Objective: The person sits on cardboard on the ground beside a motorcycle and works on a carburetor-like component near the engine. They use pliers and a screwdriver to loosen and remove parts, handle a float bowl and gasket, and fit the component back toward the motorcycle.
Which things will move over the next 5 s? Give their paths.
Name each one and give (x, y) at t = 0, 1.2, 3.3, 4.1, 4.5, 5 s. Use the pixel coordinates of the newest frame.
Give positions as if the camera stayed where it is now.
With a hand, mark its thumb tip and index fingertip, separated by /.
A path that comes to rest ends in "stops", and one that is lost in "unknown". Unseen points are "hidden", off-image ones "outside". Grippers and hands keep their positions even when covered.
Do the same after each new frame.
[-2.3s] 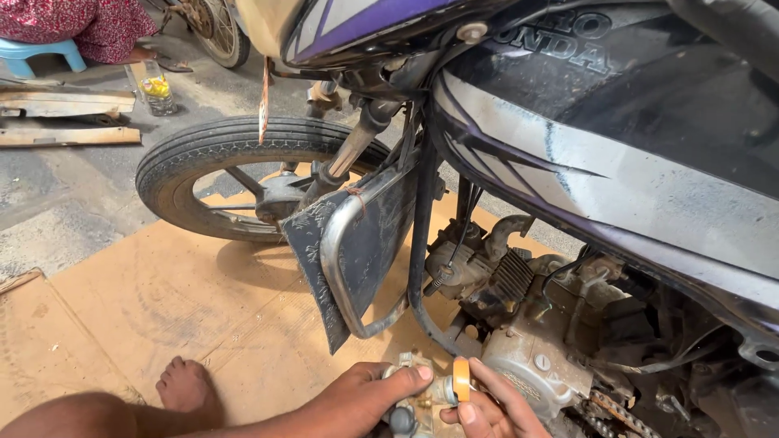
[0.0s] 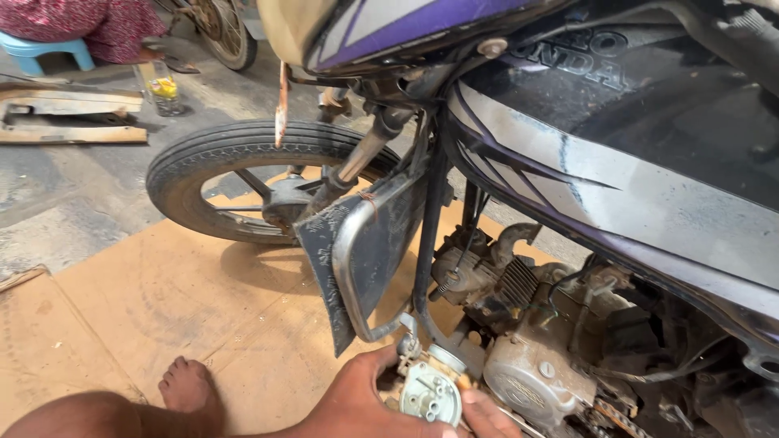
grey metal carburetor body: (426, 387) (395, 383) (390, 383) (392, 411) (400, 396) (389, 383)
orange plastic carburetor float: (464, 384) (421, 405) hidden (407, 432) (414, 425) (430, 419)
left hand: (438, 427)/(431, 365) (408, 344)/(407, 347) (406, 344)/(399, 342) (415, 360)/(390, 367) (414, 362)/(388, 363) (396, 342)/(381, 343)
right hand: (470, 396)/(453, 382) (430, 415)/(440, 382) unknown

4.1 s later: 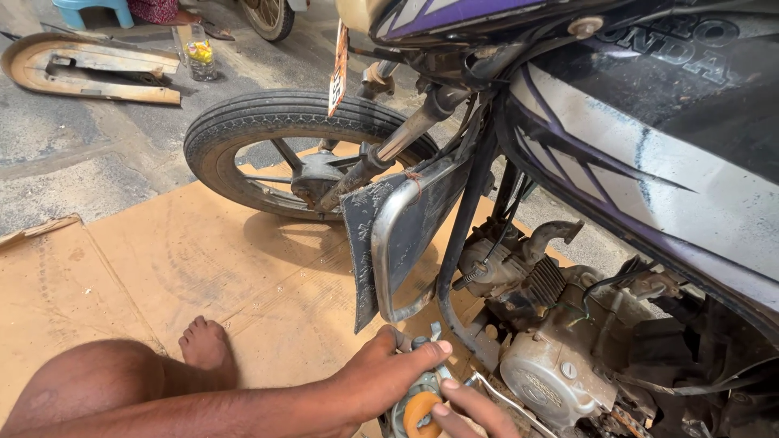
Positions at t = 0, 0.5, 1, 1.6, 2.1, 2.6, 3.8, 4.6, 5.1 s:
grey metal carburetor body: (414, 392) (423, 378) (413, 364) (419, 368) (418, 367) (421, 374) (411, 381) (335, 295) (273, 351)
orange plastic carburetor float: (422, 415) (424, 409) (443, 405) hidden hidden (425, 403) (456, 408) hidden hidden
left hand: (443, 345)/(412, 350) (441, 347)/(411, 345) (426, 325)/(406, 325) (428, 324)/(420, 331) (429, 327)/(417, 329) (433, 335)/(416, 322) (433, 343)/(410, 341) (341, 245)/(350, 240) (288, 284)/(280, 293)
right hand: (438, 416)/(444, 394) (461, 420)/(470, 381) (456, 407)/(470, 379) unknown

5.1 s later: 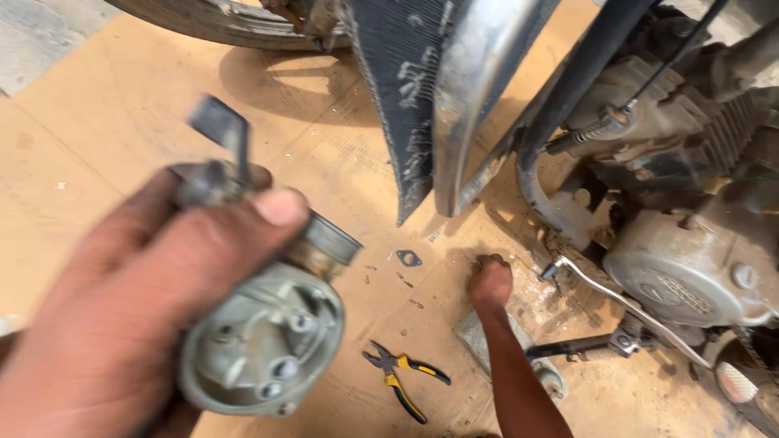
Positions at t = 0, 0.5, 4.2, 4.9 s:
grey metal carburetor body: (265, 322) (350, 331) (411, 375) (422, 363)
left hand: (260, 205)/(263, 204) (350, 250)/(342, 244) (435, 332)/(364, 259) (441, 298)/(373, 247)
right hand: (475, 266)/(478, 259) (507, 292)/(511, 288) unknown

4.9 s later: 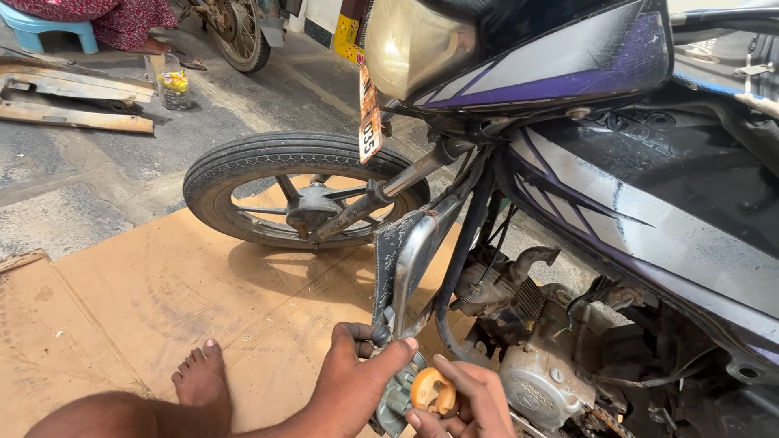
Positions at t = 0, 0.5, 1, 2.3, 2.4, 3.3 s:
orange plastic carburetor float: (432, 392) (437, 400) (427, 412) (409, 401) (412, 400) (428, 416)
left hand: (410, 340)/(371, 339) (423, 345)/(401, 348) (426, 346)/(402, 346) (420, 336)/(389, 338) (420, 336)/(389, 338) (424, 341)/(392, 339)
right hand: (416, 407)/(442, 362) (438, 420)/(440, 358) (443, 395)/(448, 373) (409, 418)/(430, 379) (412, 417)/(436, 377) (445, 406)/(443, 400)

